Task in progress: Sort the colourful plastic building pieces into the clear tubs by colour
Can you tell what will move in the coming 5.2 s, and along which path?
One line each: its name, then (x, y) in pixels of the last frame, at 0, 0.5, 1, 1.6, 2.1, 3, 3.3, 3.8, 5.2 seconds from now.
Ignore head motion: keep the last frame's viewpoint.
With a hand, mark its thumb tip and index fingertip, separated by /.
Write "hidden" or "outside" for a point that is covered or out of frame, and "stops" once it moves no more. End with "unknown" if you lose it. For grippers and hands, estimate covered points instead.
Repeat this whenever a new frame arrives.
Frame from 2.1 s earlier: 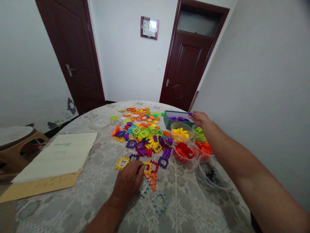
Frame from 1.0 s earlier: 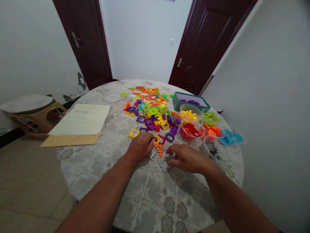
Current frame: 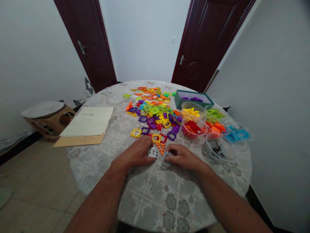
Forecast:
grey square frame piece: (166, 159) (166, 150) (172, 142) (215, 142) hidden hidden hidden hidden hidden
grey window grid piece: (153, 153) (164, 147) (172, 141) (215, 141) hidden hidden hidden hidden hidden
orange triangle piece: (161, 148) (161, 148) (161, 148) (161, 148) (161, 148) (169, 152) (170, 141) (170, 136) hidden
yellow square frame piece: (156, 138) (156, 138) (156, 138) (156, 138) (157, 139) (158, 148) stops
yellow window grid piece: (137, 133) (137, 133) (137, 133) (137, 133) (137, 133) (137, 133) (139, 132) (138, 127) (146, 131)
left hand: (153, 157)/(153, 150) (162, 155)/(164, 142) (166, 153)/(169, 139) (138, 132)/(142, 127) (153, 143)/(156, 138) (155, 153)/(157, 152) (142, 135)/(142, 130) (137, 129)/(136, 129) (145, 131)/(144, 126)
right hand: (165, 159)/(167, 157) (163, 146)/(165, 142) (169, 144)/(169, 139) (222, 136)/(223, 133) (164, 149)/(163, 146) (170, 151)/(168, 148) (172, 140)/(171, 134) (173, 138)/(172, 131) (227, 120)/(228, 118)

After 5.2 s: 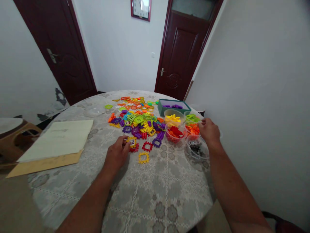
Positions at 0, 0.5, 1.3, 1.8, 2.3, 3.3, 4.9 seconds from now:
yellow square frame piece: (144, 157) (144, 159) (148, 157) (154, 157) (161, 150) (175, 116) hidden
yellow window grid piece: (131, 142) (135, 145) (145, 153) (154, 156) (161, 149) (175, 115) hidden
left hand: (130, 142)/(129, 138) (130, 146)/(133, 140) (147, 159)/(149, 155) (143, 154)/(146, 150) (147, 154)/(149, 152) (143, 148)/(145, 150) (143, 149)/(144, 150)
right hand: (201, 124)/(202, 121) (147, 163)/(143, 158) (148, 162)/(145, 156) (155, 157)/(151, 151) (160, 150)/(159, 148) (180, 116)/(179, 111) (209, 154)/(211, 147)

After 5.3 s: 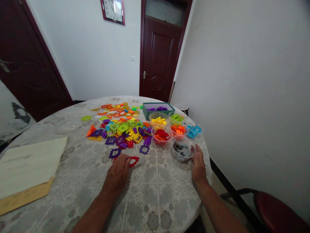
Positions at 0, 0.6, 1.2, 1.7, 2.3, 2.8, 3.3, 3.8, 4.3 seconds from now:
red square frame piece: (133, 161) (132, 163) (134, 165) (138, 165) (141, 163) (140, 165) (151, 140) hidden hidden
red window grid piece: hidden hidden hidden (122, 163) (136, 162) (139, 165) (150, 140) hidden hidden
left hand: (129, 161)/(131, 162) (127, 162)/(130, 162) (122, 161)/(126, 161) (124, 167)/(122, 166) (136, 172)/(141, 169) (132, 169)/(134, 168) (122, 161)/(124, 157) (116, 164)/(118, 152) (117, 163)/(117, 152)
right hand: (196, 152)/(196, 145) (187, 166)/(191, 154) (139, 162)/(135, 162) (142, 162)/(139, 161) (141, 161)/(141, 162) (141, 162)/(140, 162) (153, 142)/(152, 139) (134, 151)/(129, 147) (120, 152)/(125, 148)

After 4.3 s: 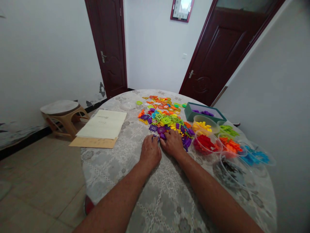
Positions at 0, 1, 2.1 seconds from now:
pair of small red pieces: (170, 141) (170, 150) (172, 146)
left hand: (157, 147)/(159, 138) (165, 153)/(167, 145) (171, 145)/(172, 146)
right hand: (161, 139)/(165, 137) (177, 153)/(173, 146) (174, 150)/(172, 144)

